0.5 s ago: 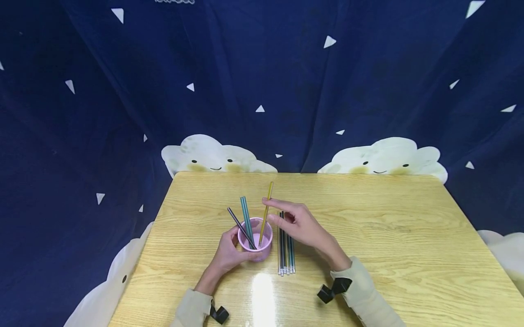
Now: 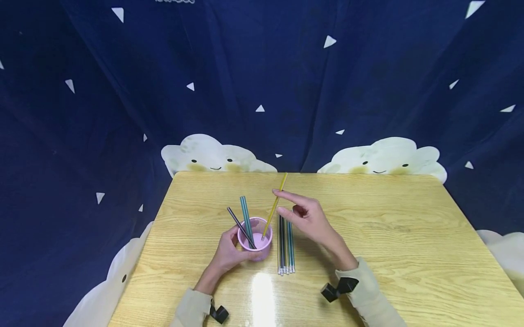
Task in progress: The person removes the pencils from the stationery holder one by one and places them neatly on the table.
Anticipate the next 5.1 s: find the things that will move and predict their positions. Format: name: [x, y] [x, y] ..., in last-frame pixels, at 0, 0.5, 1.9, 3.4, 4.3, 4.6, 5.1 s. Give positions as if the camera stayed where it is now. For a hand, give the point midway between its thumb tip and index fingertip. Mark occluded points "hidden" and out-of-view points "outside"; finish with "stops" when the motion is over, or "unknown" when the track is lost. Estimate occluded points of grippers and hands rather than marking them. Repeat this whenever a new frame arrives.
yellow pencil: [274, 206] [285, 208] [301, 233] [296, 239] stops
right hand: [279, 203] [289, 202] [300, 225] [299, 231] [287, 225] [275, 223] [259, 221]

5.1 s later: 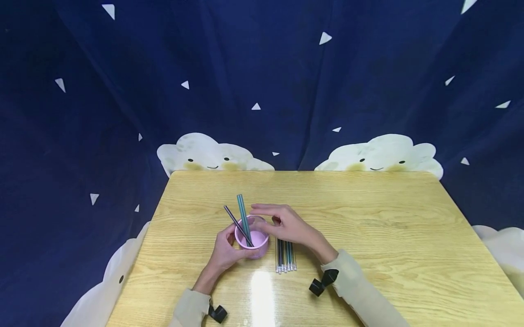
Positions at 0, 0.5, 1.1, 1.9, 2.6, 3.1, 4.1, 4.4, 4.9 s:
teal pencil: [246, 220] [245, 220] [247, 220] [252, 218] [258, 214] [262, 210] [276, 208] [287, 211] [296, 223]
right hand: [257, 220] [249, 220] [248, 219] [251, 216] [257, 211] [262, 206] [279, 202] [290, 204] [296, 214]

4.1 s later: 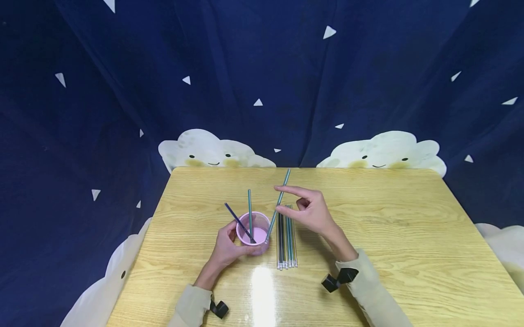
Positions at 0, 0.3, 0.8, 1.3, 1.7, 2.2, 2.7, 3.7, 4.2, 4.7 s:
teal pencil: [278, 205] [289, 208] [297, 221] [301, 230] [301, 231] [299, 233] [299, 232] [298, 236] stops
right hand: [281, 199] [291, 202] [297, 211] [299, 221] [299, 221] [299, 223] [299, 221] [299, 219] [285, 220] [268, 216]

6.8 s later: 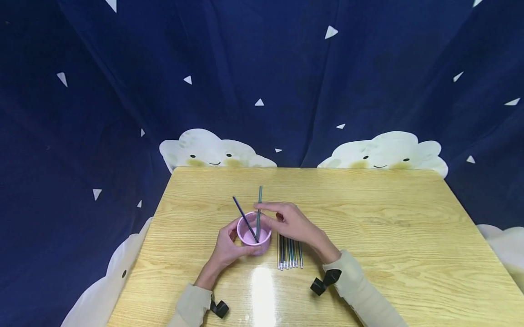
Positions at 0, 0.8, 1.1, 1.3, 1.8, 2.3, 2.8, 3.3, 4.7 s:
teal pencil: [259, 213] [266, 206] [269, 205] [271, 204] [280, 206] [293, 215] [304, 222] [307, 229] [302, 236]
right hand: [260, 213] [269, 204] [273, 201] [276, 200] [283, 200] [291, 207] [301, 215] [304, 224] [300, 228]

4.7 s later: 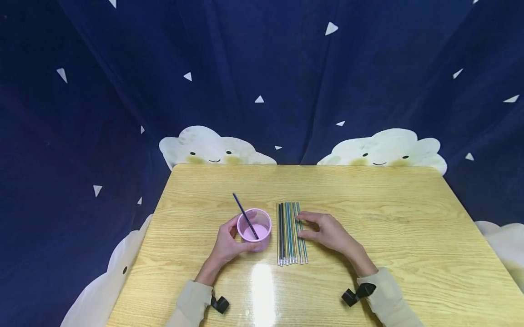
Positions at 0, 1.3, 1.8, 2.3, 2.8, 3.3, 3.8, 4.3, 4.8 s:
dark blue pencil: [246, 216] [246, 216] [246, 216] [245, 216] [256, 214] [258, 212] [261, 210] [270, 199] [284, 195]
right hand: [299, 225] [259, 218] [250, 218] [243, 216] [251, 210] [257, 213] [265, 209] [275, 196] [289, 189]

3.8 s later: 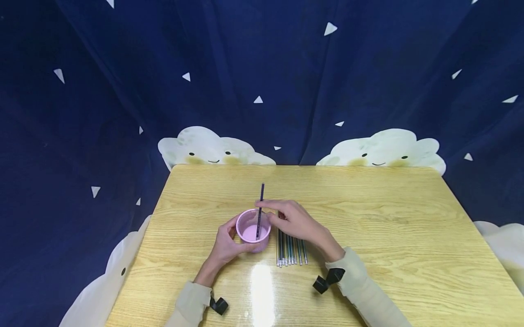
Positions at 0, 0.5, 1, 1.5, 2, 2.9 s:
dark blue pencil: [260, 211] [269, 200] [283, 195] [294, 205] [308, 216] [308, 231]
right hand: [264, 209] [274, 197] [288, 189] [294, 200] [303, 210] [305, 222]

